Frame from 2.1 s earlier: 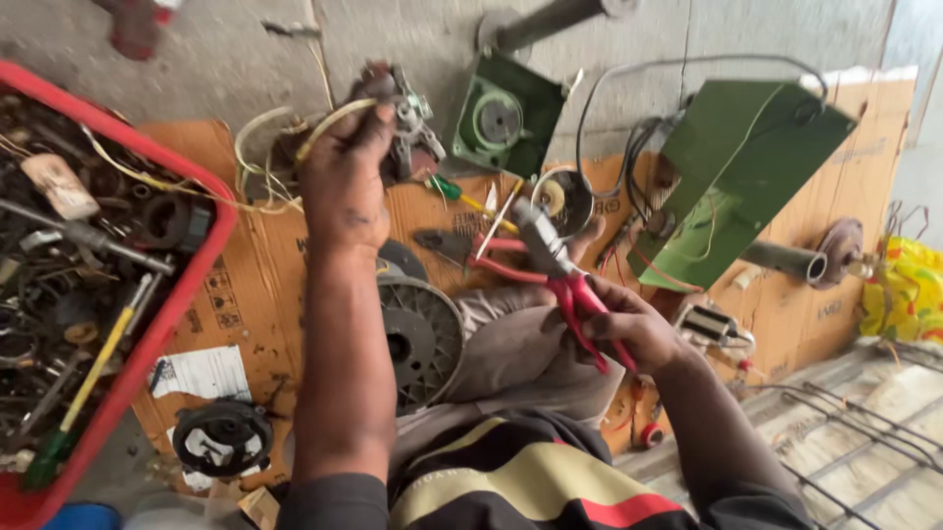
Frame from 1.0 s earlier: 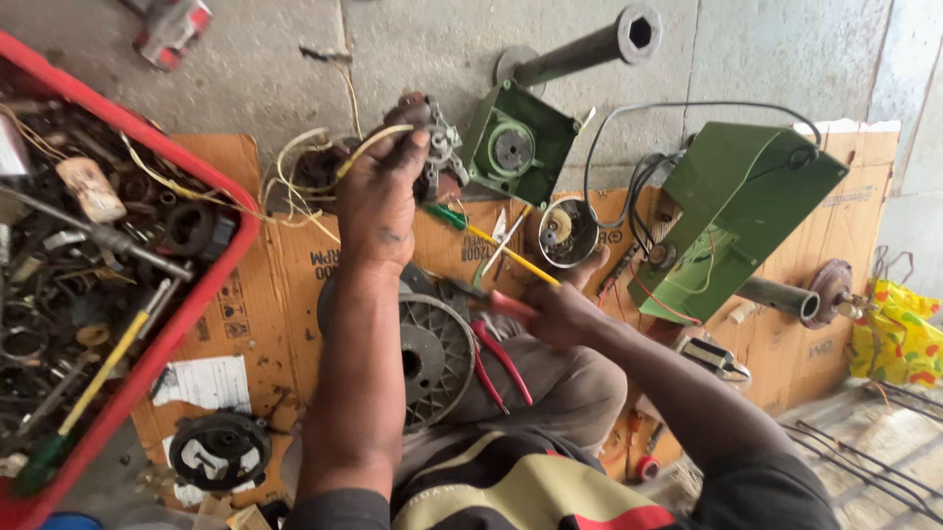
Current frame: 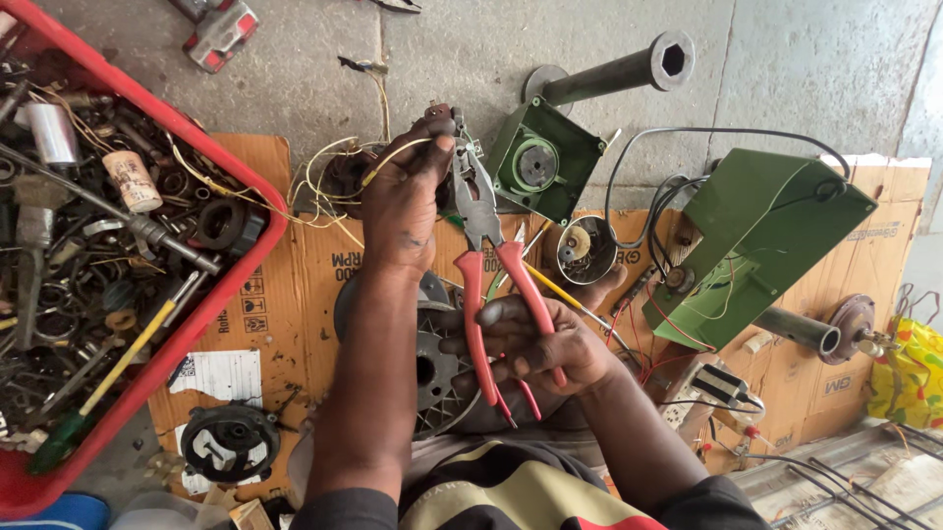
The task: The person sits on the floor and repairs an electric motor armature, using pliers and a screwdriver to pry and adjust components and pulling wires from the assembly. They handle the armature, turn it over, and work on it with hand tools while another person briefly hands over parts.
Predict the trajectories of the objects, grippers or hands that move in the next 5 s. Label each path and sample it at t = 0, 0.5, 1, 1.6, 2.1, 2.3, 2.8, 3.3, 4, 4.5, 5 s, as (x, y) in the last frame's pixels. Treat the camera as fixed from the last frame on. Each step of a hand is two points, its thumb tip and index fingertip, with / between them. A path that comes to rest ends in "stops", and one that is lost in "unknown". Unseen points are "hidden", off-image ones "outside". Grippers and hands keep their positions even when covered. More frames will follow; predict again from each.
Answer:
large pink-handled pliers: (491, 258) (493, 252) (485, 252) (483, 247) (481, 240) (481, 241) (485, 249) (485, 247) (553, 243) (539, 243) (496, 246)
left hand: (445, 143)/(445, 122) (456, 141)/(448, 120) (439, 142)/(442, 112) (429, 139)/(425, 112) (422, 137)/(426, 118) (425, 134)/(424, 113) (431, 133)/(431, 117) (433, 140)/(423, 120) (439, 145)/(435, 111) (447, 142)/(423, 108) (438, 137)/(423, 113)
right hand: (530, 370)/(489, 317) (531, 366)/(508, 324) (508, 354)/(503, 318) (510, 358)/(447, 303) (512, 345)/(452, 300) (514, 345)/(453, 299) (517, 357)/(460, 314) (512, 359)/(453, 309) (590, 354)/(537, 319) (577, 344)/(522, 315) (534, 335)/(466, 304)

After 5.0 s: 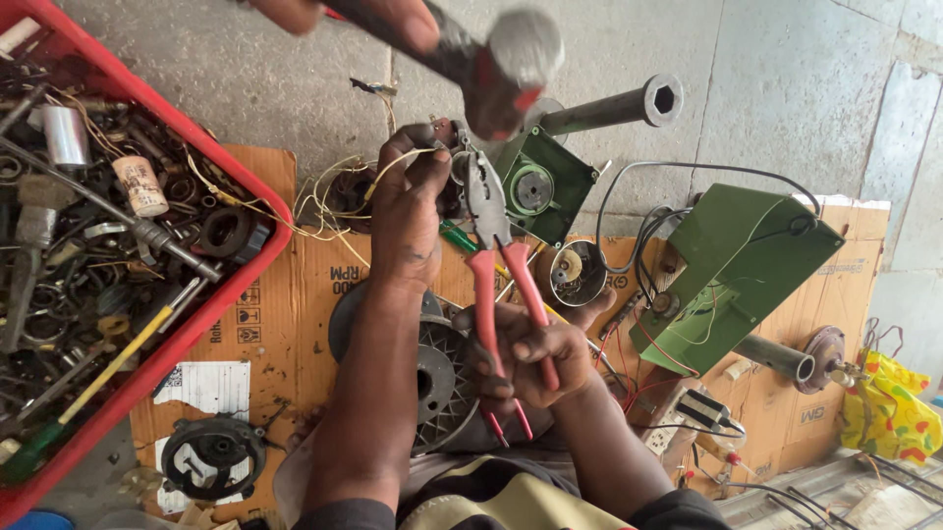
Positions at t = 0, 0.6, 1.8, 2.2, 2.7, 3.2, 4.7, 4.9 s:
motor armature with end bracket: (454, 162) (449, 172) (460, 169) (445, 185) (447, 161) (447, 164) (434, 172) (431, 171)
large pink-handled pliers: (500, 262) (491, 264) (494, 266) (443, 278) (475, 263) stops
left hand: (443, 159)/(430, 135) (446, 158)/(452, 131) (451, 166)/(457, 146) (410, 151)/(440, 147) (419, 155)/(432, 126) (425, 156)/(439, 124) (416, 160)/(404, 114) (429, 173)/(408, 120)
right hand: (531, 351)/(465, 320) (527, 370)/(464, 332) (537, 375)/(469, 336) (477, 380)/(430, 351) (519, 376)/(450, 335) (518, 368)/(448, 328) stops

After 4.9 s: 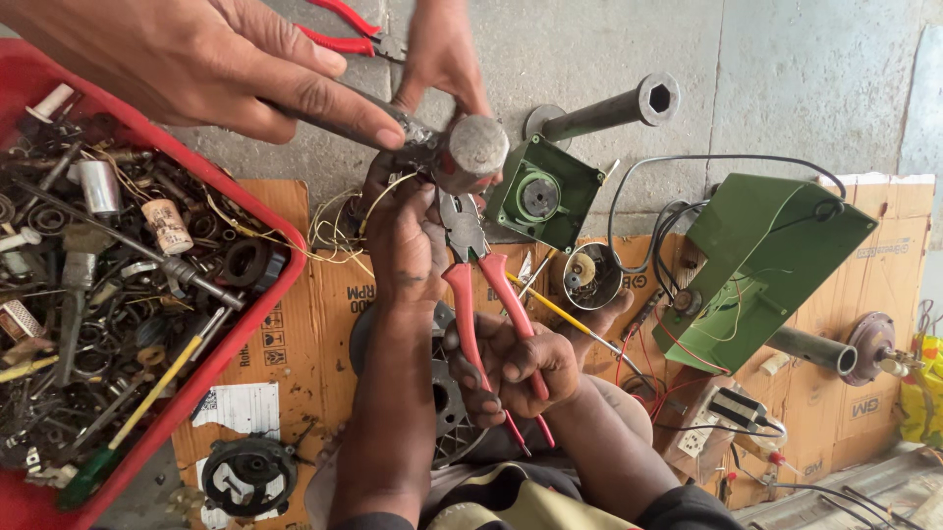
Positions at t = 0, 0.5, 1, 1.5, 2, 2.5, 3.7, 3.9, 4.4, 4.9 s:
motor armature with end bracket: (433, 188) (432, 184) (441, 169) (415, 173) (441, 165) (447, 164) (426, 163) (431, 159) (441, 161) (441, 163)
large pink-handled pliers: (477, 271) (474, 269) (478, 272) (468, 275) (519, 264) (538, 247) (477, 254) (490, 246) (514, 254) (571, 269)
left hand: (431, 192)/(408, 142) (429, 190)/(402, 144) (427, 192)/(395, 139) (420, 205)/(392, 148) (440, 204)/(395, 128) (445, 195)/(400, 126) (415, 186)/(393, 135) (428, 185)/(402, 127) (424, 178)/(395, 125) (416, 170)/(393, 125)
right hand: (526, 373)/(453, 339) (522, 373)/(450, 339) (526, 378)/(454, 341) (512, 386)/(454, 342) (578, 368)/(487, 291) (603, 347)/(514, 286) (523, 345)/(464, 296) (534, 335)/(468, 285) (564, 349)/(485, 292) (611, 379)/(535, 312)

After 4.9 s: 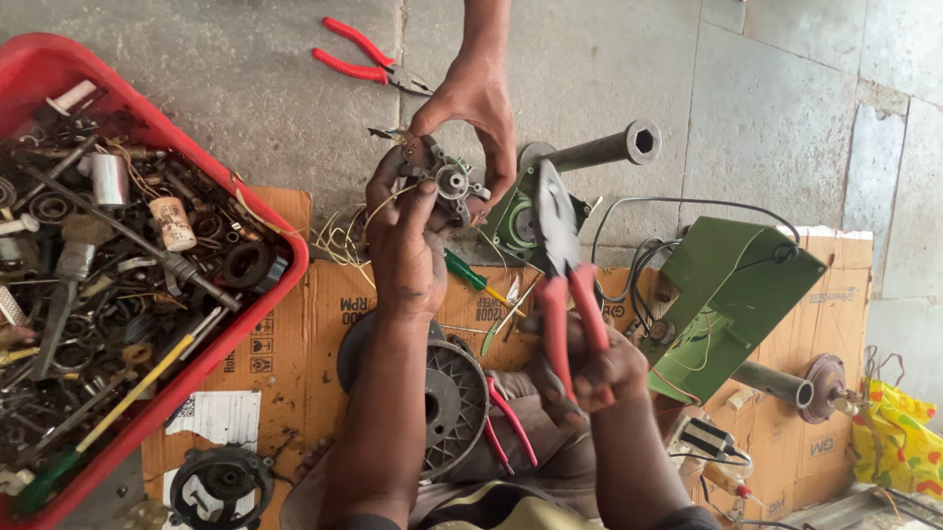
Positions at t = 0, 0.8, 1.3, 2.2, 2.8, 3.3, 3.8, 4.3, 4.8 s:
motor armature with end bracket: (448, 183) (449, 220) (475, 265) (480, 264) (467, 267) (465, 271) (459, 277) stops
large pink-handled pliers: (567, 283) (500, 377) (528, 392) stops
left hand: (426, 186)/(405, 145) (387, 208)/(401, 159) (439, 225)/(458, 199) (450, 224)/(449, 256) (440, 221)/(444, 246) (433, 224)/(434, 227) (428, 225)/(430, 228) (429, 227)/(431, 236) (424, 227)/(428, 237)
right hand: (598, 392)/(528, 327) (519, 425)/(531, 382) (483, 317)/(487, 254) (487, 313)/(490, 260) (477, 320)/(485, 267) (476, 312)/(476, 270) (490, 279)/(449, 279) (480, 293)/(452, 283) (472, 303)/(453, 278)

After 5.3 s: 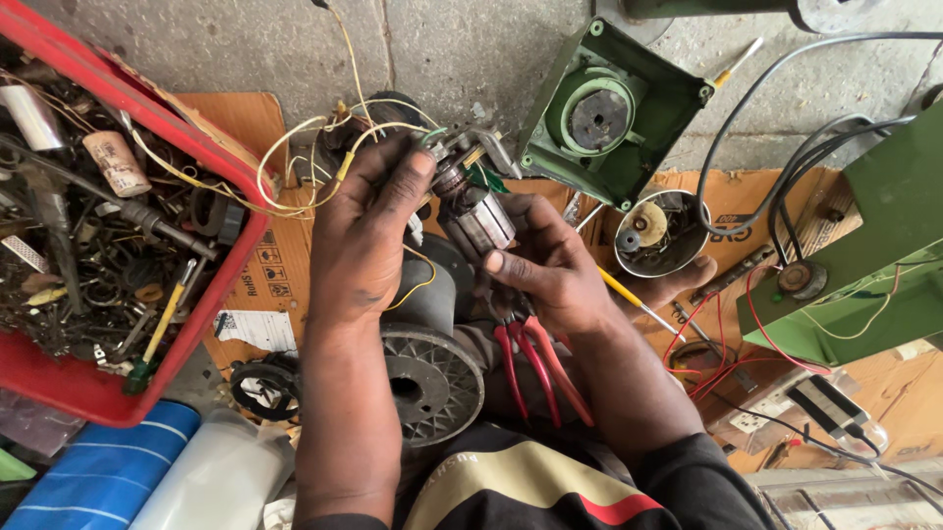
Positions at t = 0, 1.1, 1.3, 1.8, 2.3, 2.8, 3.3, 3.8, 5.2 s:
motor armature with end bracket: (474, 211) (480, 212) (471, 207) (423, 223) (404, 235) (498, 160) (488, 170) (399, 209) (412, 195)
thin yellow screwdriver shaft: (728, 71) (728, 71) (728, 71) (728, 71) (728, 71) (728, 71) (728, 71) (728, 71) (773, 300)
left hand: (418, 160)/(422, 137) (427, 193)/(424, 143) (397, 155)/(415, 146) (330, 143)/(372, 117) (315, 116)/(353, 124) (393, 58)/(470, 72) (415, 88)/(439, 49) (251, 115)/(321, 152) (281, 107)/(323, 115)
right hand: (490, 261)/(485, 207) (496, 275)/(496, 200) (503, 289)/(509, 206) (496, 340)/(491, 277) (615, 442)/(624, 344) (549, 221)/(557, 149) (518, 253)/(537, 171) (593, 263)/(593, 241) (771, 379)/(771, 342)

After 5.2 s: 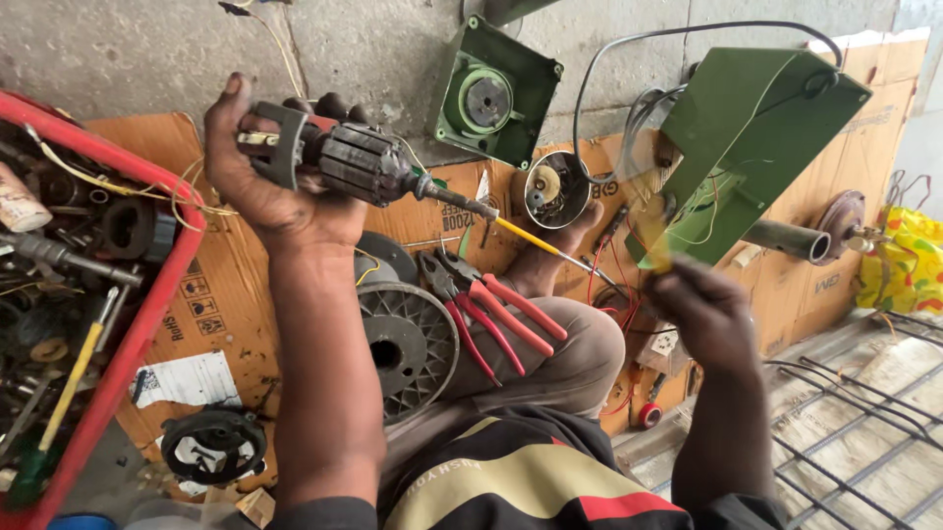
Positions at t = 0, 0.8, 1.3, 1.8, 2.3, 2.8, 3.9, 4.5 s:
motor armature with end bracket: (357, 162) (361, 166) (356, 153) (360, 149) (356, 146) (360, 151) (372, 143) (372, 137)
long yellow screwdriver with green handle: (523, 234) (538, 246) (768, 203) (638, 96) (615, 87) (616, 93) (618, 65) (526, 7)
thin yellow screwdriver shaft: (648, 213) (568, 240) (516, 257) stops
left hand: (226, 87)/(263, 97) (242, 96)/(284, 105) (189, 93)/(266, 138) (193, 83)/(268, 128) (190, 80)/(270, 121) (224, 80)/(279, 105) (253, 91)/(297, 90) (248, 84)/(299, 93)
right hand: (667, 279)/(657, 254) (435, 206)/(432, 191) (784, 196)/(796, 161) (809, 172)/(832, 133) (801, 154)/(833, 111) (793, 154)/(832, 111) (789, 125)/(861, 64) outside

